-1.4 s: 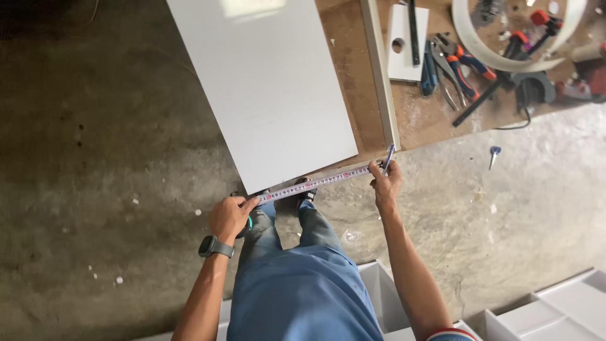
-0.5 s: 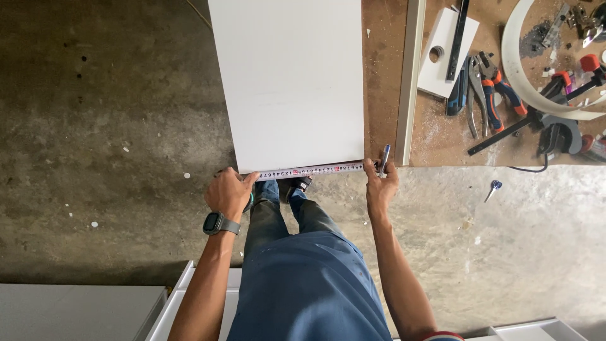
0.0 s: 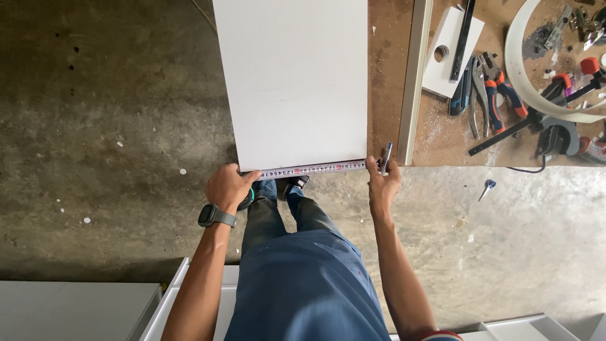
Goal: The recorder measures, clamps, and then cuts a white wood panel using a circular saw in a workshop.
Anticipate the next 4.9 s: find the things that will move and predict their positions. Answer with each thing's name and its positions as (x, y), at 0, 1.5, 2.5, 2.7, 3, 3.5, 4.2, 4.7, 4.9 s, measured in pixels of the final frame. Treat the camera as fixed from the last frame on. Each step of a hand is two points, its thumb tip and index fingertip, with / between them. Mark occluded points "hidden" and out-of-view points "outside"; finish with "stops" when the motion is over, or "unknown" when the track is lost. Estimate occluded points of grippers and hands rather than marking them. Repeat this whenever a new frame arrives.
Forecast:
teal and black tape measure: (244, 196) (243, 188) (242, 191) (242, 191) (241, 190) (241, 191) (242, 205) (239, 265) (233, 270)
blue ballpoint pen: (386, 157) (407, 178) (317, 156) (317, 156) (317, 156) (316, 160) (320, 152) (315, 160) (316, 161)
left hand: (262, 174)/(244, 181) (258, 171)/(244, 174) (257, 171)/(243, 175) (257, 171)/(242, 176) (258, 171)/(242, 177) (257, 171)/(243, 175) (255, 183)/(244, 191) (256, 243)/(249, 251) (252, 247)/(246, 257)
right hand: (370, 160)/(377, 163) (390, 167)/(381, 172) (300, 157)/(300, 161) (300, 158)/(299, 161) (299, 158)/(299, 161) (297, 159)/(296, 162) (304, 154)/(300, 159) (297, 162)/(297, 163) (298, 161)/(298, 162)

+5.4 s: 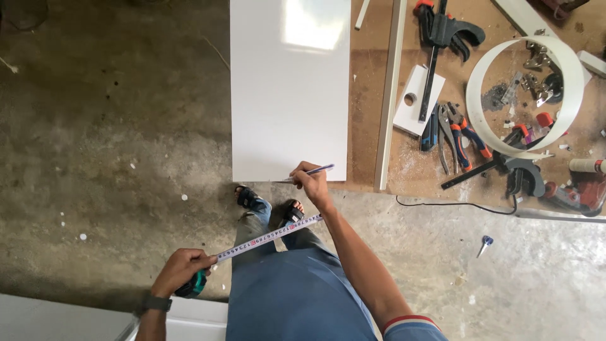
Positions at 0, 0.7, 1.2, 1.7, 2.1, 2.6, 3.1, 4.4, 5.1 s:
teal and black tape measure: (192, 281) (222, 67) (244, 24) (245, 25) (245, 27) (247, 24) stops
blue ballpoint pen: (312, 171) (330, 66) (306, 26) (306, 30) (306, 25) (307, 26) (308, 24) outside outside
left hand: (215, 258)/(210, 269) (244, 42)/(232, 50) outside/(245, 1) outside/(248, 2) stops
right hand: (298, 174)/(293, 177) (322, 58)/(328, 38) (305, 21)/(303, 0) (304, 23)/(304, 7) (305, 16)/(306, 5) (306, 13)/(308, 4) (307, 13)/(310, 3) outside outside

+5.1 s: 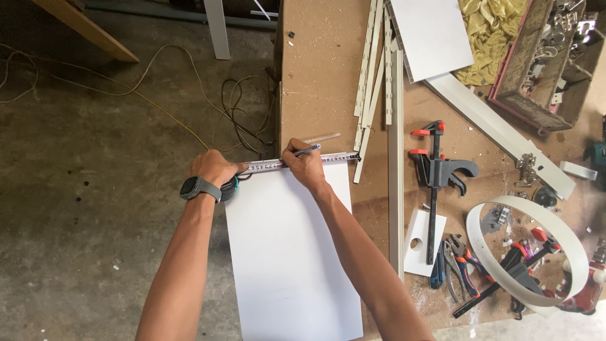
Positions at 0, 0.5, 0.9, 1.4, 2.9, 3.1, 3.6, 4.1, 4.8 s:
teal and black tape measure: (228, 188) (229, 188) (229, 190) (238, 190) (385, 249) (376, 247) stops
blue ballpoint pen: (304, 152) (303, 152) (302, 150) (304, 149) outside (412, 340) outside outside outside
long white straightedge bar: (397, 175) (397, 175) (397, 175) (397, 175) (406, 209) (371, 237) (303, 267) (282, 249) (280, 252)
left hand: (249, 168)/(228, 176) (248, 168)/(229, 175) (249, 172)/(227, 174) (254, 174)/(223, 161) (387, 248)/(379, 239) (371, 297)/(369, 285) outside (302, 326)/(300, 320) (275, 323)/(279, 316)
right hand: (285, 152)/(289, 159) (285, 152)/(288, 158) (284, 153)/(289, 159) (284, 150)/(287, 156) (432, 330)/(432, 317) (405, 334)/(399, 322) outside/(331, 338) outside/(306, 335) outside/(308, 334)

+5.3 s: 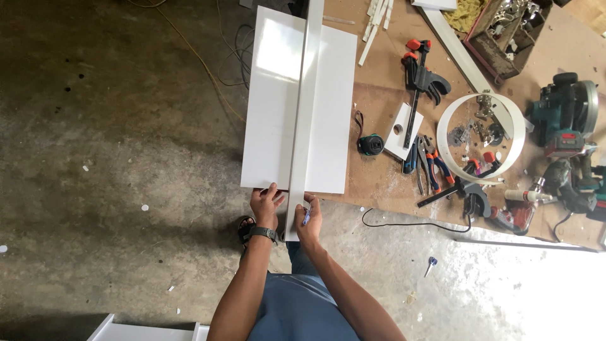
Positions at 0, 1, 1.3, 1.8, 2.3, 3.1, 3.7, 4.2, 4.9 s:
blue ballpoint pen: (307, 216) (376, 205) (377, 194) (380, 184) stops
long white straightedge bar: (305, 109) (307, 114) (303, 118) (294, 120) (308, 115) (295, 110) (300, 108) (301, 111) (295, 111)
black and orange bar clamp: (466, 191) (466, 191) (466, 191) (463, 202) (516, 221) (339, 228) (321, 221) stops
left hand: (275, 185)/(270, 182) (297, 197)/(279, 180) (295, 203)/(277, 186) (286, 207)/(285, 203) (301, 199)/(286, 188) (292, 194)/(276, 181) (293, 193)/(286, 198) (280, 191)/(275, 186) (251, 186)/(252, 181)
right hand: (300, 206)/(303, 196) (376, 207)/(386, 192) (383, 194)/(392, 178) (455, 205)/(490, 191) (508, 227)/(522, 204) (328, 239)/(326, 230) (311, 230)/(308, 223) (312, 235)/(309, 227) (313, 238)/(311, 229)

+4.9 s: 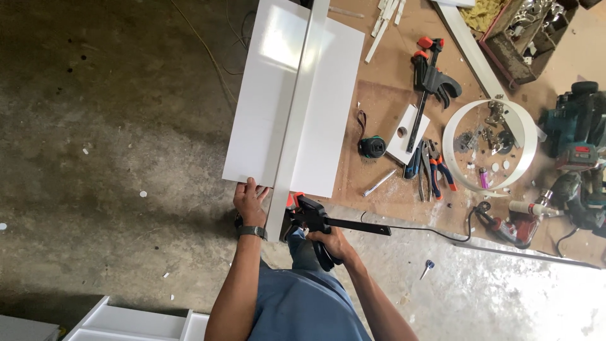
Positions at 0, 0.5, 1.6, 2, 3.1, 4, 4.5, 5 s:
black and orange bar clamp: (320, 222) (316, 217) (309, 215) (313, 216) (311, 217) (304, 216) stops
left hand: (251, 179)/(252, 174) (251, 179)/(248, 173) (282, 203)/(273, 188) (283, 196)/(276, 190) (284, 198)/(281, 193) (283, 198)/(279, 195) (281, 200)/(283, 191) (284, 196)/(282, 196)
right hand: (310, 236)/(309, 227) (306, 232)/(303, 220) (298, 226)/(295, 219) (302, 226)/(299, 218) (300, 227)/(298, 220) (292, 230)/(298, 216) (290, 226)/(297, 209) (290, 229)/(292, 232)

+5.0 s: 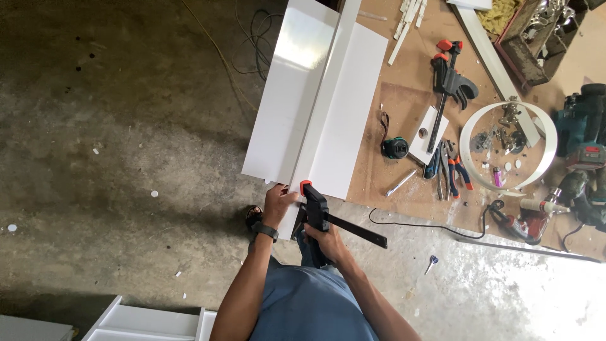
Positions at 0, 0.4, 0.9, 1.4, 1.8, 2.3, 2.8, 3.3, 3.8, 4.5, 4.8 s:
left hand: (297, 194)/(294, 194) (299, 191)/(294, 189) (298, 194)/(293, 200) (299, 195)/(288, 200) (298, 194)/(285, 201) (298, 195)/(283, 201) (298, 194)/(289, 201) (297, 192)/(290, 184) (295, 193)/(287, 187) (291, 193)/(280, 185) (295, 193)/(296, 187)

